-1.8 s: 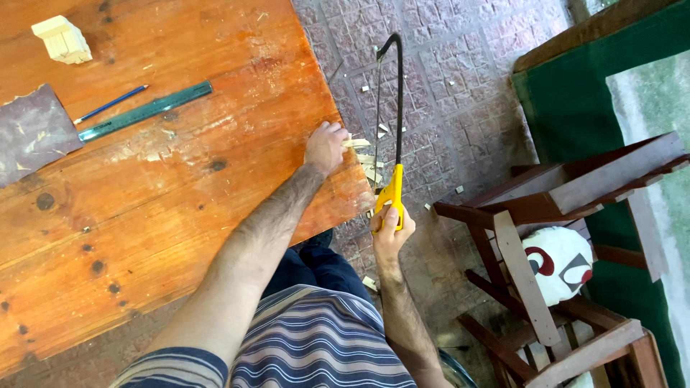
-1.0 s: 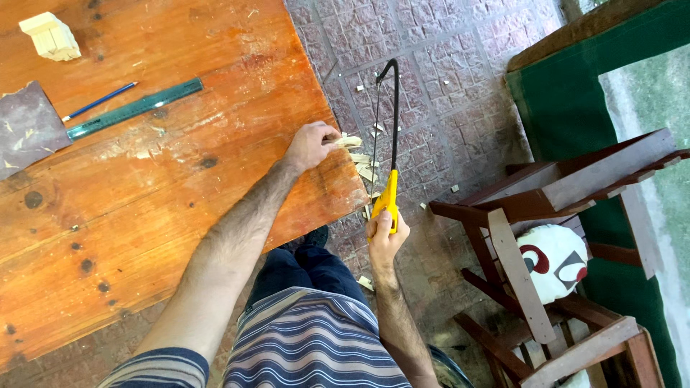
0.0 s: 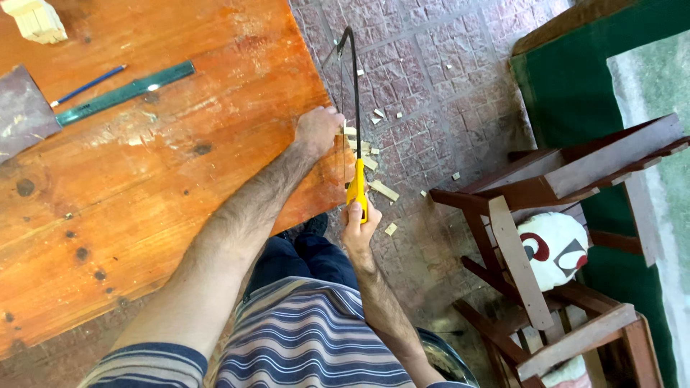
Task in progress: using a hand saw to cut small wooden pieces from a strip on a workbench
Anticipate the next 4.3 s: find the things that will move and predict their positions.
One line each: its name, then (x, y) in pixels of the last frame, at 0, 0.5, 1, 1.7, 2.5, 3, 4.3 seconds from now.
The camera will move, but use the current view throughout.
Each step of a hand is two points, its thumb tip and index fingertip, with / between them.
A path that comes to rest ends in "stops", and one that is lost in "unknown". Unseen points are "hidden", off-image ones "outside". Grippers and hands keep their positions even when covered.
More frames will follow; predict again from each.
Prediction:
hacksaw with yellow handle: (359, 157) (357, 164) (358, 158) (359, 147) (356, 115) (366, 114) (419, 134)
left hand: (330, 141)/(336, 128) (331, 139)/(337, 129) (334, 141)/(336, 131) (335, 142)/(336, 130) (340, 140)/(335, 134) (343, 150)/(345, 137) (340, 139)/(342, 133)
right hand: (360, 201)/(348, 218) (355, 208)/(345, 226) (357, 200)/(346, 222) (359, 191)/(347, 211) (364, 158)/(372, 142) (377, 152)/(381, 139) (425, 180)/(437, 165)

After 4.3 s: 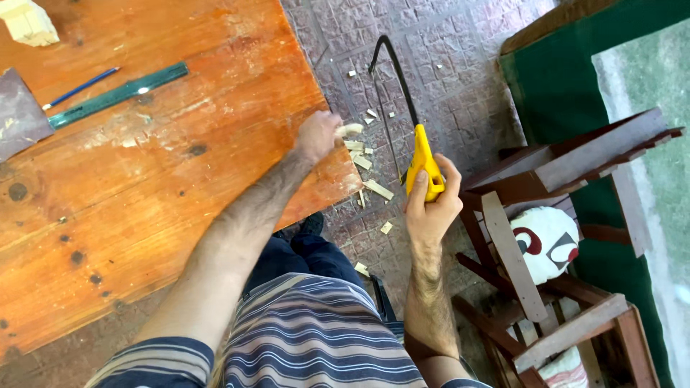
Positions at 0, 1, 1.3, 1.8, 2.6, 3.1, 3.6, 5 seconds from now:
hacksaw with yellow handle: (418, 126) (413, 137) (411, 138) (407, 140) (374, 152) (374, 154) (366, 160) (362, 144)
right hand: (425, 172)/(436, 157) (423, 178)/(432, 163) (419, 179)/(428, 164) (413, 186)/(422, 169) (376, 198)/(382, 191) (376, 192)/(366, 213) (367, 199)/(357, 219) (361, 185)/(350, 203)

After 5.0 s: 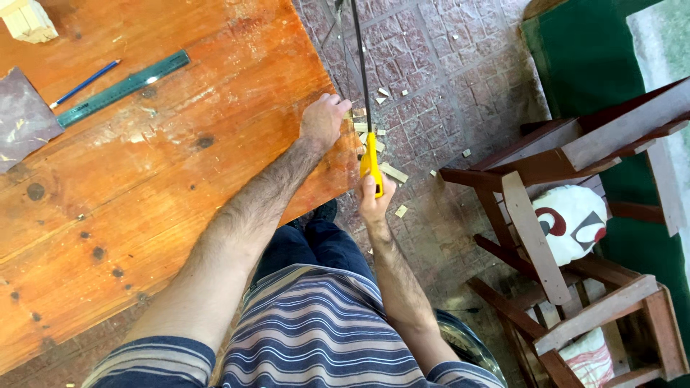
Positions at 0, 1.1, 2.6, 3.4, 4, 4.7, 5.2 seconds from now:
hacksaw with yellow handle: (370, 130) (363, 131) (372, 125) (370, 134) (371, 154) (376, 149) (377, 138)
right hand: (370, 174)/(359, 192) (363, 172)/(359, 191) (375, 165)/(365, 186) (373, 177)/(366, 198) (372, 193)/(363, 216) (375, 190)/(366, 217) (377, 179)/(372, 203)

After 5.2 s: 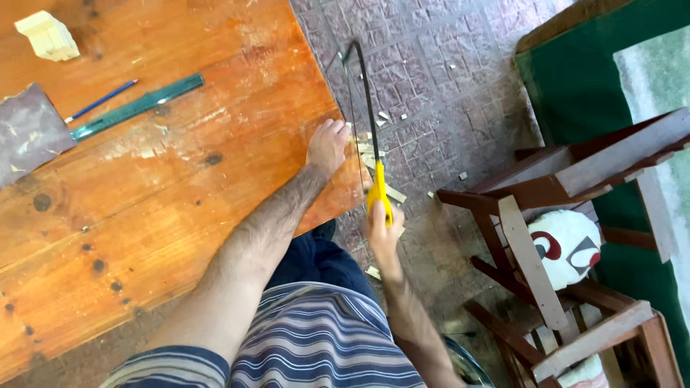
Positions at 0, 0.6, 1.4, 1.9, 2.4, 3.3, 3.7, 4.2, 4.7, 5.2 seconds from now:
hacksaw with yellow handle: (378, 161) (372, 124) (363, 103) (376, 139) (369, 127) (369, 135) (366, 123) (352, 100) (369, 125) (353, 100)
right hand: (377, 200)/(372, 223) (376, 157)/(372, 180) (366, 128)/(364, 143) (381, 179)/(374, 191) (375, 162)/(370, 177) (373, 183)/(379, 169) (374, 168)/(380, 157) (351, 141)/(356, 128) (378, 167)/(385, 158) (359, 139)/(366, 129)

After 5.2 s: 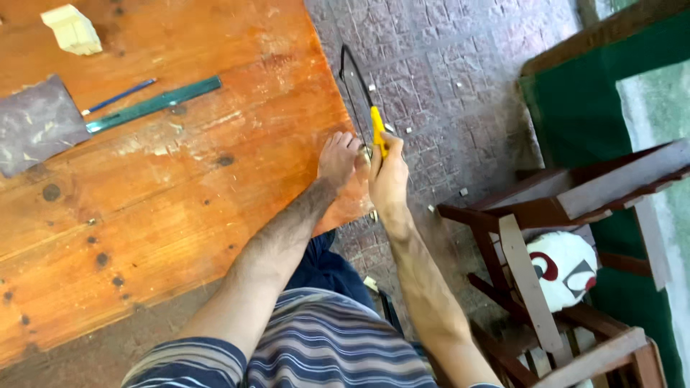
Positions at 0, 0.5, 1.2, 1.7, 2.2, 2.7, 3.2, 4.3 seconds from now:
hacksaw with yellow handle: (374, 108) (386, 112) (396, 138) (394, 133) (390, 136) (385, 129) (388, 127) (394, 141)
right hand: (376, 146)/(384, 136) (392, 151)/(398, 138) (402, 183)/(408, 168) (398, 177)/(404, 163) (392, 180)/(399, 166) (385, 170)/(392, 156) (392, 164)/(399, 150) (400, 182)/(404, 172)

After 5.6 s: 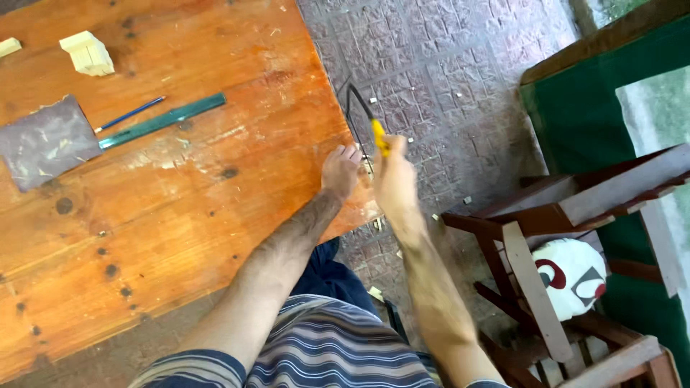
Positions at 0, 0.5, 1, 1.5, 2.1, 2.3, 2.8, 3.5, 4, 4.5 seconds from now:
hacksaw with yellow handle: (375, 122) (384, 138) (373, 119) (400, 126) (428, 165) (420, 170) (426, 175) (391, 196) (388, 203) (384, 204)
small pale wooden strip: (364, 158) (363, 159) (363, 160) (363, 159) (361, 169) (361, 176) (367, 179) (364, 175) stops
left hand: (355, 166)/(358, 162) (353, 167)/(356, 162) (352, 170)/(355, 162) (355, 167)/(355, 162) (364, 179)/(359, 169) (362, 181)/(359, 173) (361, 186)/(360, 180) (361, 182)/(362, 173) stops
right hand: (374, 155)/(380, 141) (388, 178)/(397, 165) (370, 156)/(377, 145) (405, 164)/(419, 147) (431, 205)/(441, 199) (427, 207)/(436, 203) (429, 212)/(439, 207) (390, 238)/(386, 235) (387, 244)/(376, 255) (381, 246)/(371, 258)

